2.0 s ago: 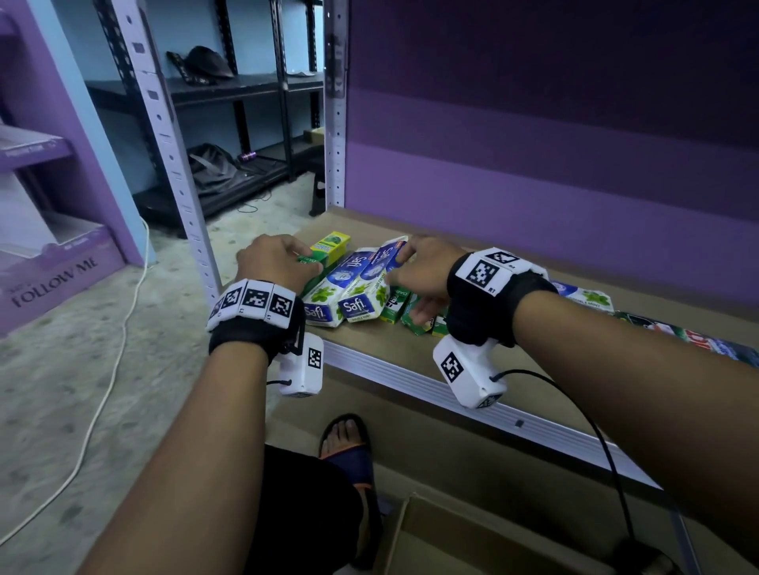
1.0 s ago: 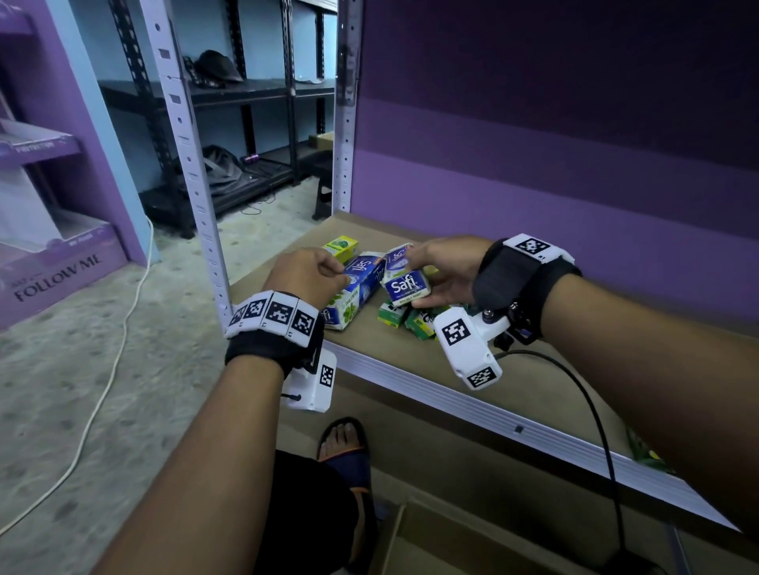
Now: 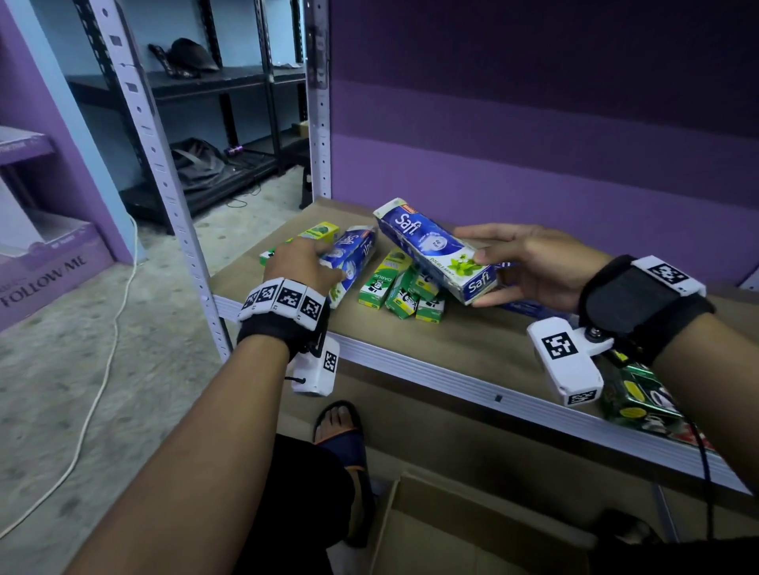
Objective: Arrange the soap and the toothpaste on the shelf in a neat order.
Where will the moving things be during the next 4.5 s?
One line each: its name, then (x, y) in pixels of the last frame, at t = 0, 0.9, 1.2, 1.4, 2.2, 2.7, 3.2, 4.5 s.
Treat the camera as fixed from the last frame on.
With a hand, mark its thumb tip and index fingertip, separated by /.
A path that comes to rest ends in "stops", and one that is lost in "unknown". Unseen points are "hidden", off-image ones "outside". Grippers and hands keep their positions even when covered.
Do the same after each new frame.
blue Safi toothpaste box: (435, 249) (608, 301) (601, 320) (598, 316) (563, 313) (554, 317) (520, 317) (520, 317)
blue Safi toothpaste box in plastic wrap: (349, 257) (421, 232) (423, 233) (423, 237) (432, 242) (436, 249) (448, 256) (548, 282)
left hand: (344, 271)/(334, 246) (422, 247)/(396, 220) (424, 247)/(397, 221) (422, 253)/(401, 227) (429, 257)/(409, 230) (432, 263)/(415, 236) (439, 272)/(429, 244) (543, 257)/(537, 228)
right hand: (473, 261)/(453, 238) (626, 283)/(596, 279) (616, 287)/(595, 290) (622, 269)/(600, 288) (582, 327)/(605, 310) (575, 336)/(593, 326) (587, 299)/(592, 295) (603, 253)/(608, 220)

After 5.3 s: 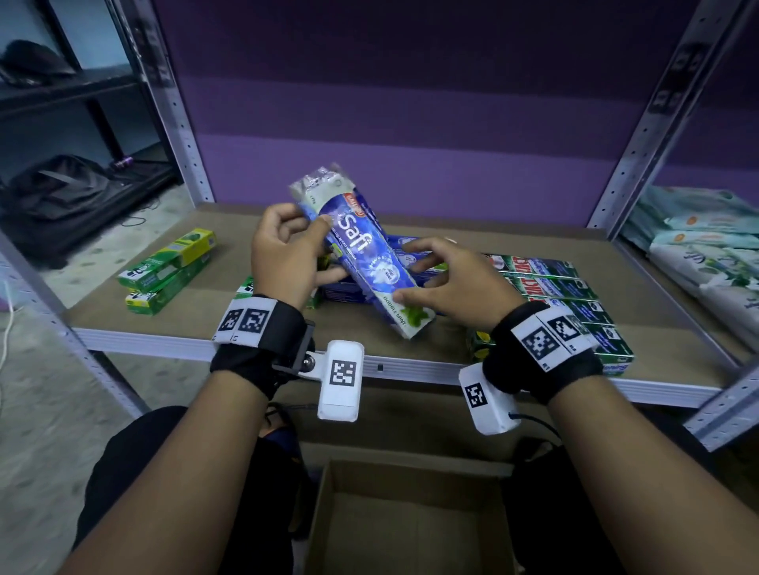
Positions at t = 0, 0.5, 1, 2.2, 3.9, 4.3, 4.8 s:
blue Safi toothpaste box in plastic wrap: (363, 251) (367, 259) (389, 302) (377, 328) (388, 327) stops
left hand: (328, 218)/(312, 215) (324, 229)/(299, 231) (330, 282)/(320, 253) (347, 346)/(348, 310) (345, 342)/(345, 285) (345, 344)/(341, 270) (345, 344)/(339, 271)
right hand: (392, 295)/(402, 246) (417, 299)/(420, 266) (441, 320)/(434, 283) (407, 340)/(414, 308) (397, 255)/(400, 246) (398, 262)/(396, 254) (408, 270)/(381, 242)

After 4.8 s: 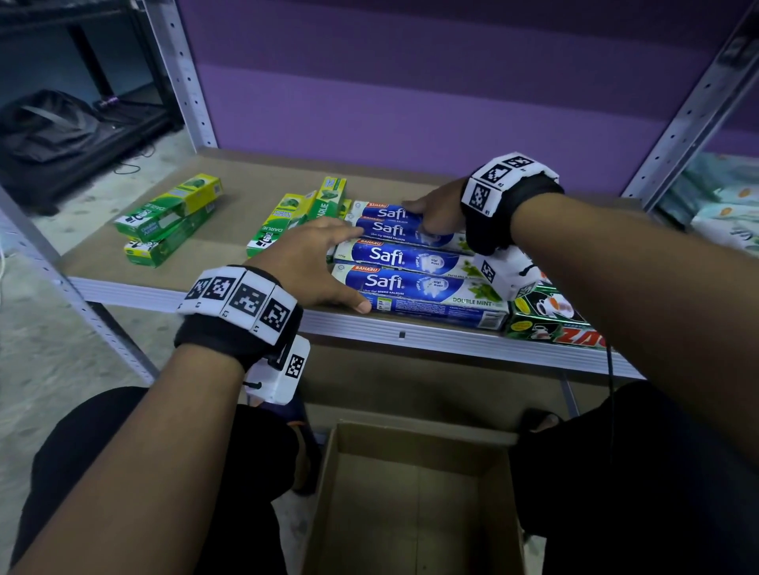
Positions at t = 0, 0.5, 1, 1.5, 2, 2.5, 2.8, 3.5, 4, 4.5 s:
green and yellow Darlie toothpaste box: (275, 223) (275, 223) (275, 223) (275, 223) (275, 223) (275, 223) (272, 220) (259, 215) (217, 176) (119, 160)
green and yellow Darlie toothpaste box: (327, 199) (327, 199) (327, 199) (327, 199) (327, 199) (327, 199) (319, 216) (327, 224) (306, 211) (238, 225)
left hand: (368, 308)/(361, 229) (370, 297)/(365, 235) (370, 298)/(365, 237) (372, 298)/(367, 238) (361, 288)/(364, 247) (280, 213)/(278, 204) (282, 225)/(269, 219) (275, 233)/(269, 211) (230, 197)/(227, 175) (147, 181)/(139, 159)
right hand: (434, 231)/(405, 199) (422, 244)/(403, 218) (415, 279)/(403, 234) (432, 306)/(413, 240) (428, 308)/(412, 238) (360, 227)/(356, 217) (322, 204)/(320, 191) (304, 208)/(314, 204) (286, 206)/(291, 193) (221, 215)/(223, 203)

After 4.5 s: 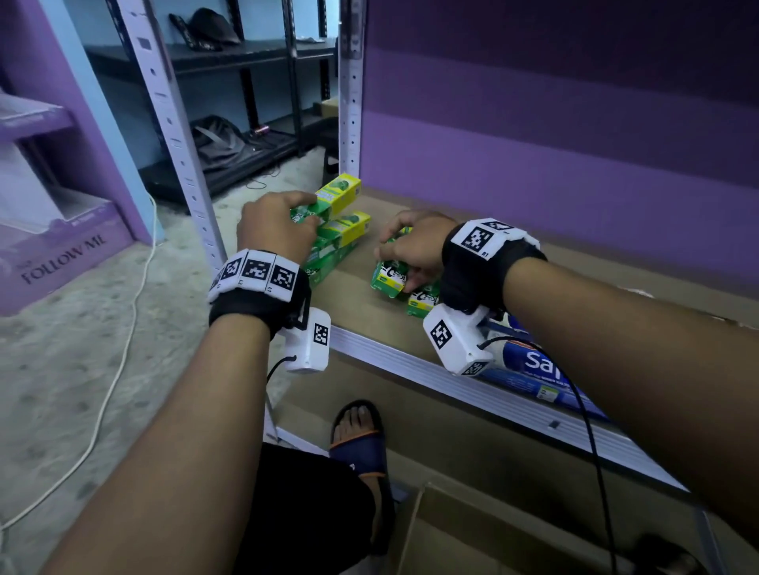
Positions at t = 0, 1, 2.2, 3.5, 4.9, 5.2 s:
green and yellow Darlie toothpaste box: (327, 200) (323, 234) stops
green and yellow Darlie toothpaste box: (393, 268) (336, 268) (359, 233) stops
green and yellow Darlie toothpaste box: (431, 288) (431, 288) (431, 288) (402, 267) stops
green and yellow Darlie toothpaste box: (423, 300) (423, 300) (423, 300) (442, 304) (453, 260) (445, 257)
left hand: (321, 214)/(317, 193) (284, 237)/(301, 234) (382, 230)/(377, 218) (376, 278)/(377, 260) (378, 278)/(378, 259) (377, 278)/(381, 252)
right hand: (378, 255)/(382, 244) (328, 255)/(340, 228) (439, 248)/(423, 234) (468, 299)/(443, 290) (454, 241)/(462, 214) (441, 274)/(450, 243)

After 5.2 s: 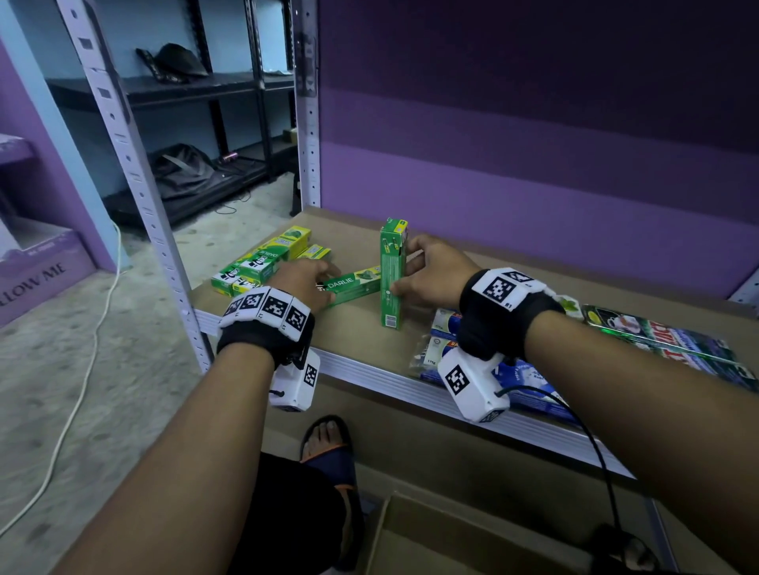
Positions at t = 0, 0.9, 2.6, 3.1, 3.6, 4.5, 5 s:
green and yellow Darlie toothpaste box: (275, 253) (275, 253) (275, 253) (275, 253) (275, 253) (275, 253) (288, 242)
green and yellow Darlie toothpaste box: (353, 285) (371, 310) (377, 299) (390, 286) (397, 282) (399, 279) (365, 266)
green and yellow Darlie toothpaste box: (393, 273) (386, 255) (377, 279) (387, 268) (397, 264) (399, 262) (377, 257)
left hand: (333, 295)/(337, 270) (330, 303)/(331, 260) (340, 282)/(342, 263) (350, 273)/(349, 264) (351, 266)/(351, 261) (363, 263)/(360, 252) (296, 241)/(297, 231)
right hand: (388, 288)/(395, 260) (383, 260)/(379, 233) (402, 309)/(397, 278) (414, 294)/(406, 264) (423, 292)/(417, 266) (427, 281)/(421, 257) (389, 274)/(382, 251)

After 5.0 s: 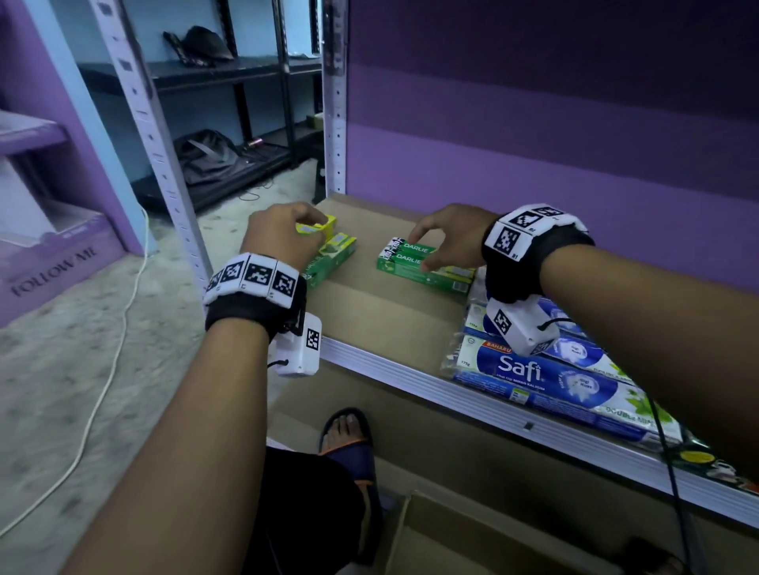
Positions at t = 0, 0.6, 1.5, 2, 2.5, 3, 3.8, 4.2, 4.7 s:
green and yellow Darlie toothpaste box: (315, 229) (299, 235) (299, 236) (302, 238) (313, 233) (328, 229) (348, 224) (377, 235) (394, 273)
green and yellow Darlie toothpaste box: (330, 257) (302, 262) (321, 295) (335, 283) (403, 264) (411, 280) (420, 281) (420, 281) hidden
left hand: (322, 229)/(323, 218) (283, 246)/(278, 237) (286, 247)/(280, 239) (292, 256)/(282, 237) (304, 233)/(295, 228) (315, 223)/(309, 223) (316, 201)/(319, 220) (334, 212)/(339, 234) (373, 249)/(351, 260)
right hand: (419, 266)/(412, 241) (341, 286)/(328, 248) (352, 310)/(329, 278) (369, 288)/(346, 266) (396, 269)/(399, 247) (410, 283)/(412, 263) (403, 272)/(413, 218) (411, 257)/(408, 224) (421, 298)/(422, 266)

